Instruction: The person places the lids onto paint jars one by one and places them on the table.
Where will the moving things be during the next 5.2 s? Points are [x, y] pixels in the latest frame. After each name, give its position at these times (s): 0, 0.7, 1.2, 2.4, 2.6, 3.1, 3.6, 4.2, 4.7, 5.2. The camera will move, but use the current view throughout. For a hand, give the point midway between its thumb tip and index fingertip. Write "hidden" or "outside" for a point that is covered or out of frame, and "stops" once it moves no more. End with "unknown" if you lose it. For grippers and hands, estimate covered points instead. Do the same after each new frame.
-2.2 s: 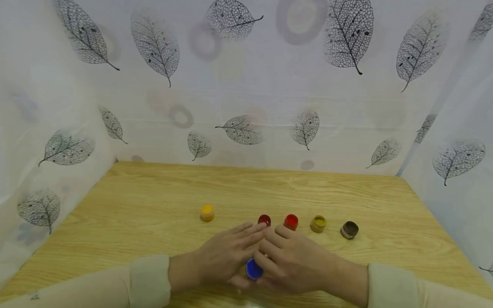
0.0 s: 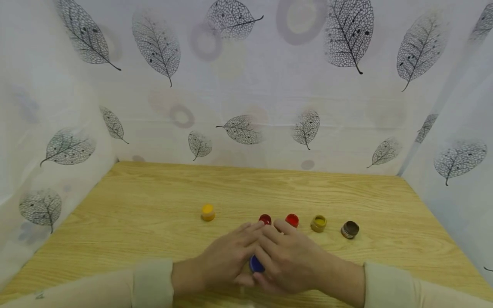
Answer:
blue paint jar: [256, 264] [254, 273] [255, 264] [253, 253] [255, 250] [251, 251] [247, 249] [246, 246] [236, 219] [234, 213]
blue jar lid: [258, 263] [256, 273] [256, 262] [254, 250] [257, 248] [253, 249] [249, 247] [248, 243] [236, 216] [235, 210]
left hand: [269, 263] [267, 271] [267, 262] [263, 248] [262, 249] [262, 249] [256, 244] [250, 241] [244, 214] [241, 205]
right hand: [255, 263] [256, 274] [254, 262] [252, 248] [252, 243] [248, 247] [248, 250] [247, 244] [274, 251] [275, 260]

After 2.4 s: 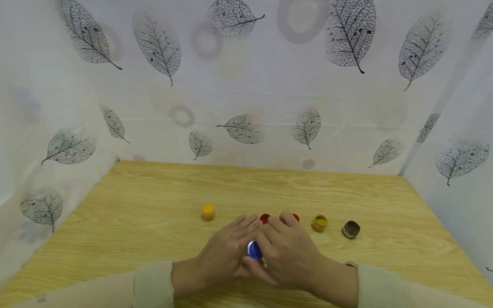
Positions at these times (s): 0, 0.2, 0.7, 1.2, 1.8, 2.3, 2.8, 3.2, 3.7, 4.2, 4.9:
blue paint jar: [253, 252] [256, 250] [251, 251] [248, 249] [247, 245] [236, 218] [235, 213] hidden hidden hidden [236, 215]
blue jar lid: [255, 250] [258, 248] [255, 249] [250, 247] [248, 243] [237, 216] [236, 209] hidden hidden hidden [236, 211]
dark red paint jar: [265, 220] [265, 220] [265, 220] [265, 220] [265, 220] [265, 220] [265, 220] [265, 220] [265, 220] [263, 221] [263, 248]
dark red jar lid: hidden hidden hidden hidden hidden [272, 260] [272, 260] [272, 260] [272, 260] [272, 261] [300, 259]
left hand: [264, 248] [262, 249] [263, 249] [257, 244] [250, 240] [245, 214] [242, 205] [261, 214] [272, 218] [274, 218] [272, 241]
right hand: [253, 248] [253, 243] [249, 247] [249, 249] [248, 244] [274, 251] [276, 259] [272, 263] [269, 261] [272, 263] [298, 263]

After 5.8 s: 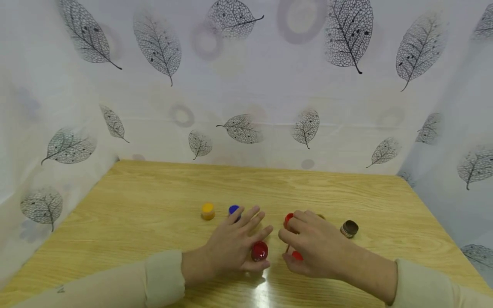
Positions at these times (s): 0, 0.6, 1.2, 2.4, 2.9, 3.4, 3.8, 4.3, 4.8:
dark red paint jar: [260, 252] [260, 253] [261, 251] [259, 255] [262, 246] [262, 259] [262, 260] [262, 261] [263, 256]
dark red jar lid: [290, 246] [271, 244] [263, 248] [262, 253] [264, 243] [265, 258] [264, 259] [264, 261] [266, 254]
left hand: [270, 246] [274, 246] [273, 248] [276, 252] [273, 245] [278, 256] stops
right hand: [287, 249] [271, 249] [262, 257] [263, 261] [262, 248] [266, 264] [260, 251] [264, 263] [262, 258]

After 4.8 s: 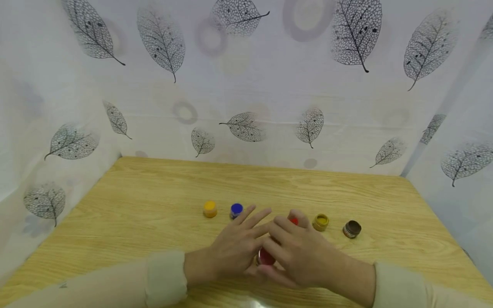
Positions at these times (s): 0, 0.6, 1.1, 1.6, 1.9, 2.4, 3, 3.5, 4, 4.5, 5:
dark red paint jar: [264, 258] [264, 265] [265, 250] [263, 258] [264, 250] [263, 267] [262, 260] [271, 255] [282, 236] [263, 214] [257, 213]
dark red jar lid: [267, 256] [266, 264] [267, 248] [266, 256] [266, 247] [265, 266] [264, 259] [274, 253] [285, 233] [264, 211] [258, 208]
left hand: [278, 254] [282, 259] [277, 245] [278, 256] [277, 243] [280, 264] [279, 259] [277, 248] [256, 235] [238, 228] [236, 225]
right hand: [263, 259] [267, 263] [266, 250] [264, 258] [265, 246] [264, 266] [263, 261] [272, 252] [285, 235] [265, 213] [260, 210]

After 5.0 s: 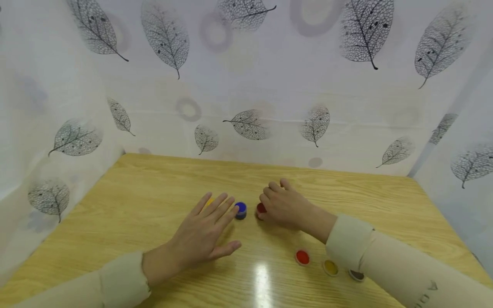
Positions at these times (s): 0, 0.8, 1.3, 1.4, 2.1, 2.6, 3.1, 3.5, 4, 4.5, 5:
bright red paint jar: [300, 219] [300, 219] [300, 219] [300, 219] [300, 220] [299, 219] [275, 230] [271, 244] [275, 245] stops
bright red jar lid: [303, 258] [303, 258] [303, 258] [303, 258] [301, 257] [302, 257] [313, 242] [302, 232] [298, 235] [281, 236] [279, 241]
left hand: [240, 225] [288, 216] [301, 218] [304, 218] [307, 219] [307, 217] [286, 227] [283, 240] [287, 240] stops
right hand: [263, 209] [311, 240] [308, 257] [306, 258] [299, 258] [301, 258] [314, 245] [301, 236] [295, 235] [280, 246] [278, 253]

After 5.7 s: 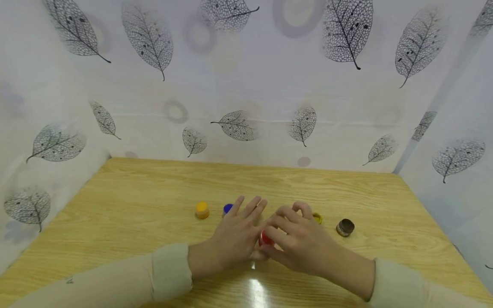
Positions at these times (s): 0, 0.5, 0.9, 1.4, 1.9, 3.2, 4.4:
bright red paint jar: [266, 240] [266, 254] [265, 246] [264, 257] [261, 256] [256, 258] [257, 271]
bright red jar lid: [267, 237] [268, 251] [268, 242] [267, 254] [263, 253] [259, 256] [259, 269]
left hand: [276, 235] [277, 247] [276, 240] [275, 247] [273, 252] [269, 254] [273, 265]
right hand: [265, 243] [268, 250] [267, 249] [265, 254] [266, 254] [258, 259] [260, 268]

